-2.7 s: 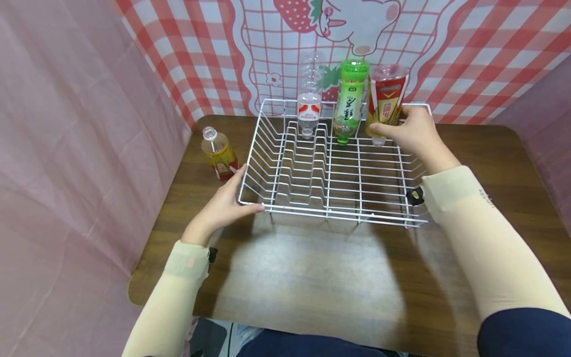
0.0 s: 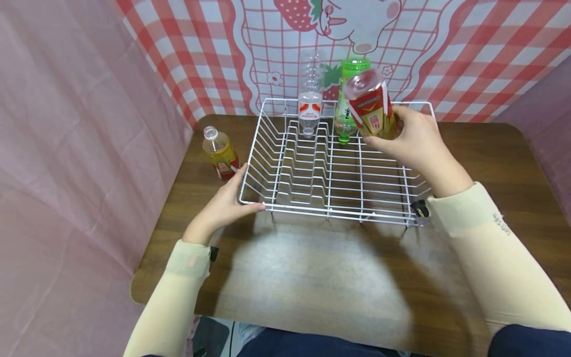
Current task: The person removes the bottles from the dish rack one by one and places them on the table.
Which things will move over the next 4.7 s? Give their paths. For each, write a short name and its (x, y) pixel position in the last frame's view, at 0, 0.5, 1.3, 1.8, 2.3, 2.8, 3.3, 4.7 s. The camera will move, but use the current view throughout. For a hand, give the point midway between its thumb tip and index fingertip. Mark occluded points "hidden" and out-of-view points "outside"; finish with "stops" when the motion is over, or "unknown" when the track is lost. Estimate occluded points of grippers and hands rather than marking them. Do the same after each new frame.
red and yellow labeled plastic bottle: (371, 108) (368, 112) (363, 121) (362, 125) (359, 129) (357, 133) (356, 139) (352, 150)
right hand: (377, 128) (375, 133) (373, 139) (372, 144) (372, 148) (372, 150) (372, 153) (372, 163)

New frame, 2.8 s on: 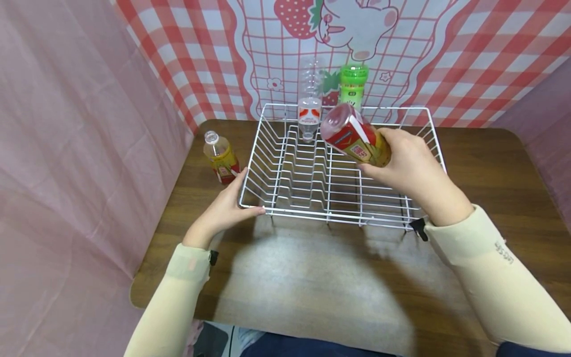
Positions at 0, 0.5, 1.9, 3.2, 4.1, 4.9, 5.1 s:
red and yellow labeled plastic bottle: (356, 138) (355, 143) (351, 154) (348, 163) (346, 168) (343, 172) (342, 172)
left hand: (264, 186) (263, 186) (260, 181) (264, 173) (269, 170) (275, 171) (278, 171)
right hand: (370, 155) (370, 157) (370, 167) (368, 175) (368, 178) (365, 182) (364, 182)

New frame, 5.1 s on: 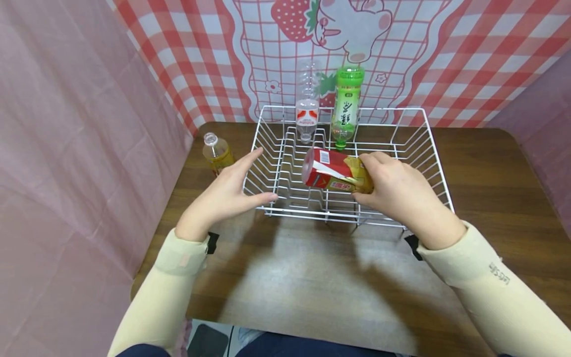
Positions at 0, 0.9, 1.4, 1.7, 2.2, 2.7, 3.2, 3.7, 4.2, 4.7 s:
red and yellow labeled plastic bottle: (339, 172) (334, 175) (332, 177) (330, 179) (328, 182) (326, 182) stops
left hand: (276, 171) (288, 170) (292, 171) (295, 172) (302, 173) (310, 176) (320, 180) (319, 189) stops
right hand: (361, 181) (357, 181) (354, 184) (352, 184) (351, 186) (349, 185) (348, 185) (344, 186) stops

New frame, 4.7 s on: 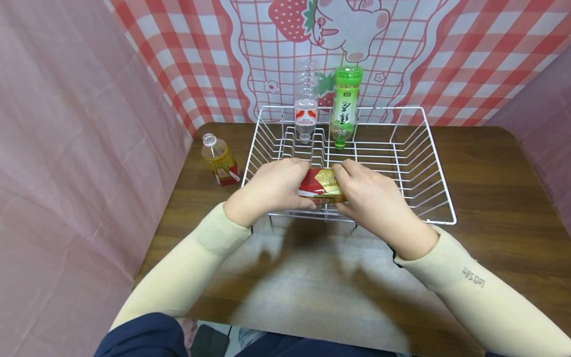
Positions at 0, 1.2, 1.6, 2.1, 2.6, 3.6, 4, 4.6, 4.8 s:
red and yellow labeled plastic bottle: (321, 184) (315, 181) (308, 177) (298, 175) (287, 171) (276, 167) (270, 166) (263, 163) (259, 164)
left hand: (317, 193) (303, 189) (297, 186) (289, 184) (278, 181) (270, 176) (265, 177) (260, 175) (256, 175)
right hand: (341, 187) (348, 176) (356, 172) (364, 169) (368, 169) (372, 167) unknown

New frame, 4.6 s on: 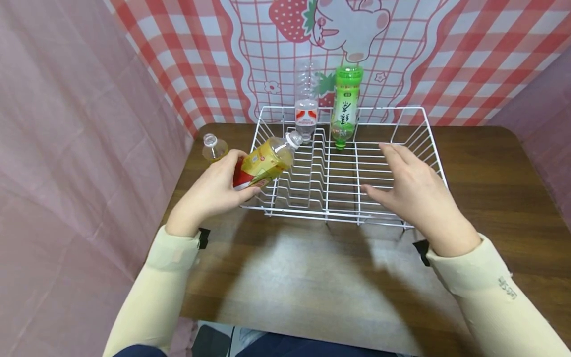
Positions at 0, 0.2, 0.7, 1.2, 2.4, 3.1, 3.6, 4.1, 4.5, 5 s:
red and yellow labeled plastic bottle: (263, 164) (259, 165) (247, 163) (234, 165) (215, 173) (210, 176) (209, 179) (207, 184) (209, 186) (211, 188)
left hand: (260, 175) (256, 176) (246, 174) (235, 174) (220, 182) (218, 184) (218, 185) (218, 188) (219, 191) (224, 192)

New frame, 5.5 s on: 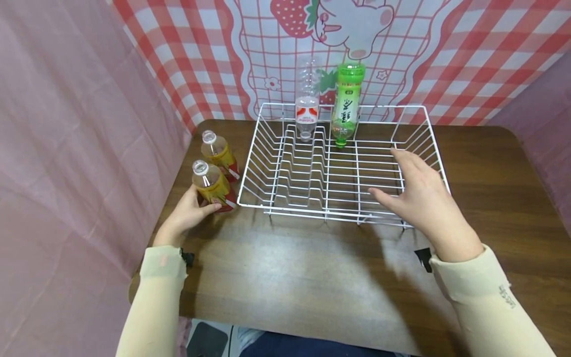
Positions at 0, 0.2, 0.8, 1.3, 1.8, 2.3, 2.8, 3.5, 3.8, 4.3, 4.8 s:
left hand: (226, 193) (226, 193) (226, 193) (213, 186) (204, 174) (204, 163) (208, 158) (211, 154) (217, 152) (224, 149) (237, 146)
right hand: (385, 171) (384, 170) (386, 171) (386, 171) (388, 170) (391, 171) (391, 171) (396, 171) (400, 175) (415, 182) (425, 188)

